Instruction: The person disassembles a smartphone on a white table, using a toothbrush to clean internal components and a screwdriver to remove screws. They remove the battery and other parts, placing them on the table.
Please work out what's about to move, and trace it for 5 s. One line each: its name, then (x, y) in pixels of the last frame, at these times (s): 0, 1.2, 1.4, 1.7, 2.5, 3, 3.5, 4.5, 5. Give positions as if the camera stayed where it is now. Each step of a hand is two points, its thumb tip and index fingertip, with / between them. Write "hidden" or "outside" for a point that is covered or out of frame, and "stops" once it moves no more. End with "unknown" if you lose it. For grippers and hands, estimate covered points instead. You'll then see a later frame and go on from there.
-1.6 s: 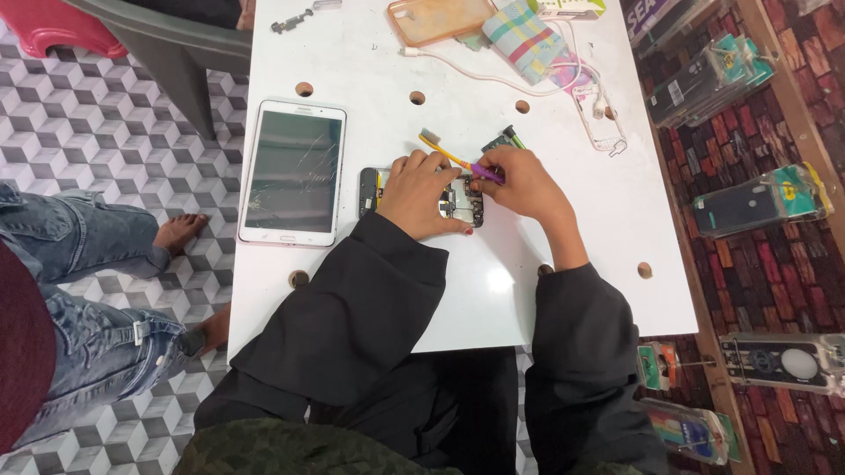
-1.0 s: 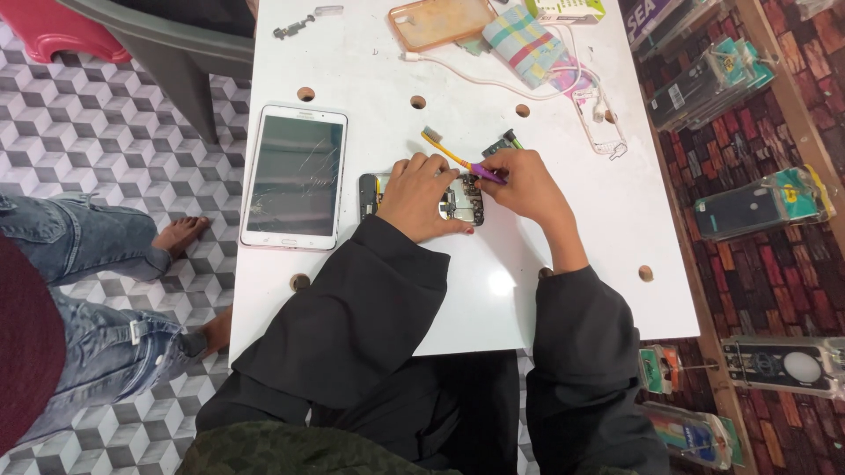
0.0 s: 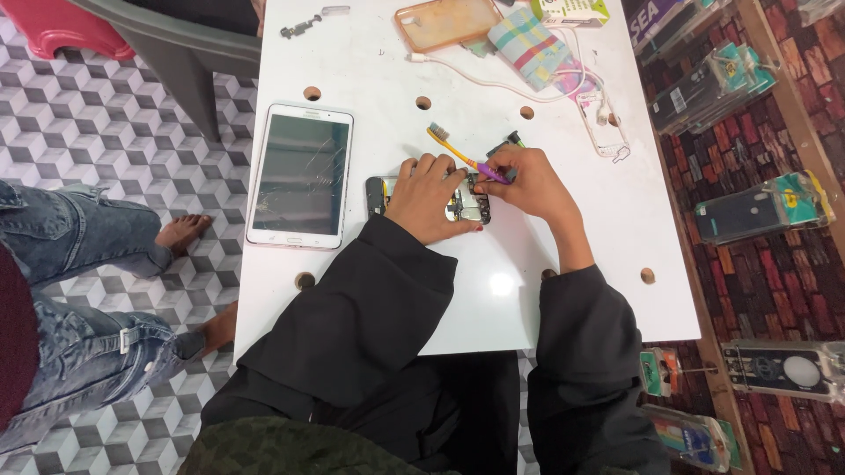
yellow and purple toothbrush: (479, 166) (493, 140) (477, 154) (497, 131) (485, 143) (490, 139) (497, 134) (487, 143) (494, 139)
phone motherboard: (471, 201) (428, 119) (424, 121) (428, 121) (441, 122) (449, 128) stops
left hand: (477, 231)/(463, 174) (410, 129)/(396, 107) (407, 119)/(413, 112) (411, 120)/(420, 109) (424, 133)/(434, 109) (431, 136)/(439, 114) (431, 137)/(437, 112) (430, 146)/(444, 124) (427, 139)/(434, 114)
right hand: (477, 190)/(486, 175) (489, 146)/(479, 130) (474, 157)/(469, 144) (496, 129)/(490, 123) (481, 142)/(478, 130) (488, 137)/(483, 127) (495, 133)/(491, 122) (487, 145)/(485, 134) (492, 139)/(492, 132)

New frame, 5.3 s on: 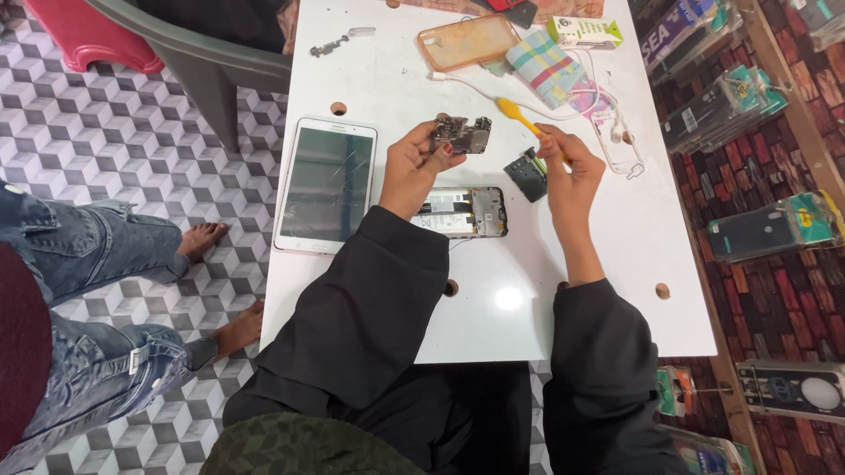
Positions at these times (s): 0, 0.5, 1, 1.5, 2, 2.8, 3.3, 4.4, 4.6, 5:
yellow and purple toothbrush: (543, 136) (515, 149) (521, 145) (511, 152) (504, 156) (498, 159) (506, 157) (507, 152) (517, 152) (504, 156)
phone motherboard: (462, 135) (456, 134) (450, 134) (447, 118) (450, 117) (459, 127) (465, 138) (471, 150) (463, 144) (464, 139)
left hand: (447, 148)/(452, 124) (450, 145)/(449, 123) (444, 141)/(442, 119) (420, 128)/(439, 121) (427, 131)/(444, 123) (403, 122)/(452, 127) (408, 121)/(450, 136) (452, 154)/(466, 144) (445, 148)/(459, 136) (445, 146)/(456, 130)
right hand: (544, 136)/(538, 126) (516, 150)/(515, 140) (523, 145)/(518, 138) (510, 151)/(509, 140) (501, 156)/(502, 145) (495, 160)/(496, 151) (501, 157)/(501, 147) (507, 152)/(505, 144) (514, 148)/(511, 139) (501, 155)/(502, 146)

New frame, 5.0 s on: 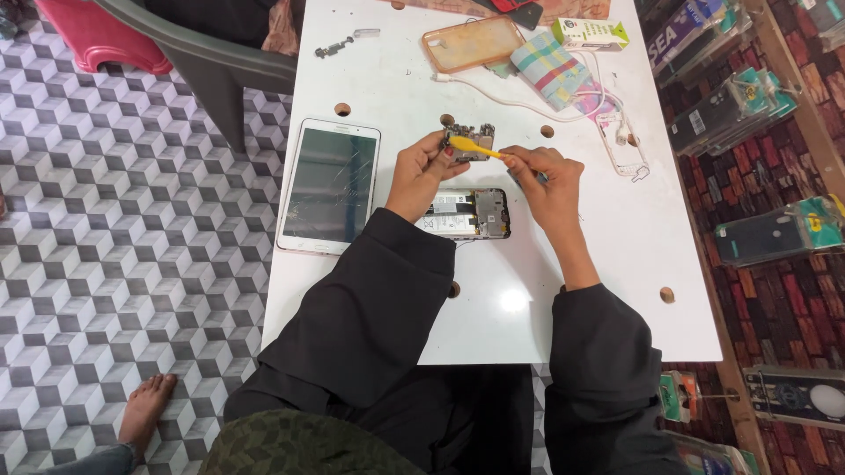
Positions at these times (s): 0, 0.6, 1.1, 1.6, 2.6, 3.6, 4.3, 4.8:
phone motherboard: (469, 141) (455, 131) (456, 137) (449, 143) (438, 137) (447, 139) (450, 141) (440, 135)
left hand: (450, 148)/(460, 133) (448, 146)/(448, 126) (453, 152)/(452, 124) (453, 147)/(451, 129) (431, 129)/(439, 133) (442, 132)/(449, 133) (446, 131)/(452, 133) (435, 122)/(443, 124)

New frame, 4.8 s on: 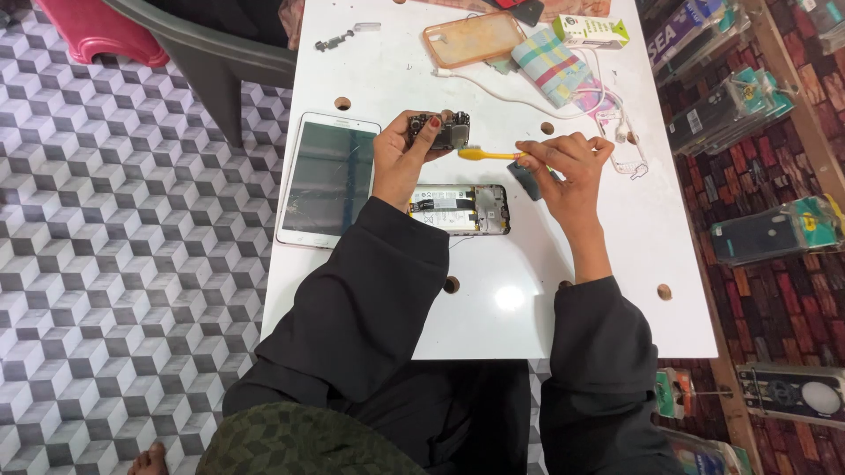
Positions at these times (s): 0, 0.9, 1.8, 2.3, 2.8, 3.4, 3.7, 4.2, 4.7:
yellow and purple toothbrush: (520, 157) (510, 159) (557, 127) (535, 154) (521, 149) (499, 167) (501, 168) (506, 166) (512, 157)
phone motherboard: (441, 131) (441, 133) (445, 157) (491, 177) (514, 176) (494, 203) (494, 205) stops
left hand: (436, 118)/(444, 120) (436, 123)/(442, 125) (449, 154)/(443, 150) (487, 188)/(481, 133) (476, 206)/(485, 176) (456, 203)/(473, 205) (477, 220)/(473, 209) stops
right hand: (518, 158)/(520, 145) (508, 160)/(510, 148) (567, 127)/(560, 132) (507, 178)/(506, 167) (521, 179)/(516, 149) (504, 204)/(504, 179) (504, 208)/(504, 184) (506, 212)/(502, 186) (515, 179)/(512, 172)

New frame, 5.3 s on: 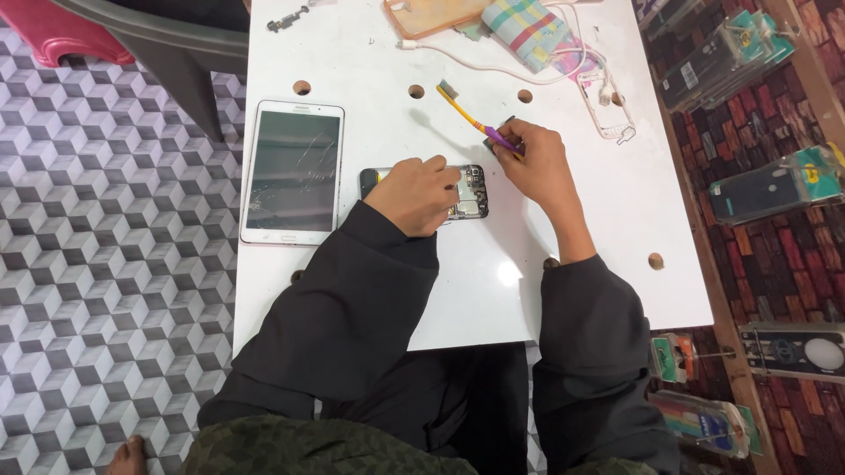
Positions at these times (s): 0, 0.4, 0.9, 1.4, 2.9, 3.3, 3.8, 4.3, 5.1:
opened smartphone body: (428, 193) (427, 192) (427, 193) (427, 192) (445, 191) stops
left hand: (442, 209)/(439, 207) (449, 207)/(442, 208) (450, 207)/(450, 204) (439, 194)/(449, 191) (465, 225)/(467, 195) (467, 223)/(471, 188) (468, 224)/(473, 186) (465, 227)/(463, 178) (466, 222)/(467, 179)

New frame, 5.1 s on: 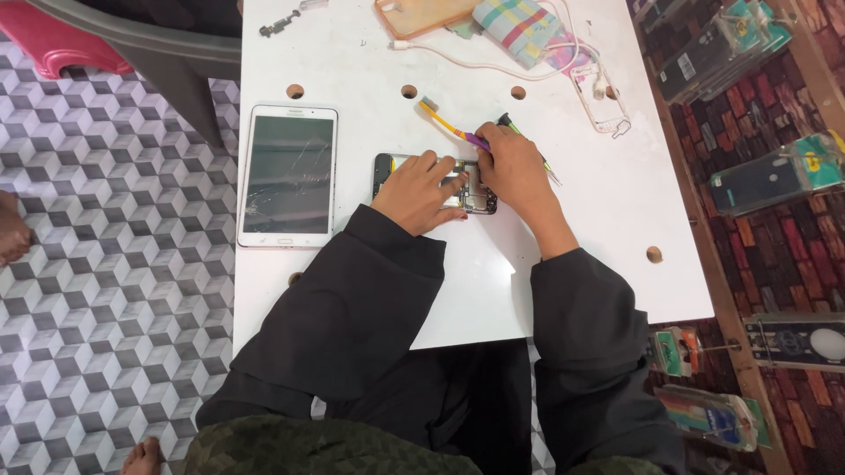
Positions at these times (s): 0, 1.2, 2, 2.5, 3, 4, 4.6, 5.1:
yellow and purple toothbrush: (469, 137) (464, 134) (466, 139) (477, 123) (464, 115) (527, 82) (562, 106) (553, 102)
phone motherboard: (478, 190) (482, 198) (476, 191) (493, 198) stops
opened smartphone body: (437, 186) (437, 184) (437, 185) (443, 184) (452, 187) (459, 188) (458, 189) (463, 194)
green and black screwdriver: (532, 149) (532, 149) (532, 149) (532, 149) (532, 149) (532, 149) (532, 149) (519, 132)
left hand: (463, 220)/(462, 177) (469, 216)/(459, 197) (421, 202)/(413, 173) (411, 203)/(410, 168) (413, 187)/(415, 164) (409, 211)/(415, 157) (407, 209)/(418, 146) (412, 225)/(413, 165)
right hand: (483, 152)/(482, 140) (486, 149)/(481, 137) (485, 151)/(479, 141) (492, 141)/(492, 127) (476, 126)/(473, 104) (510, 100)/(493, 101) (570, 143)/(567, 101) (542, 135)/(548, 131)

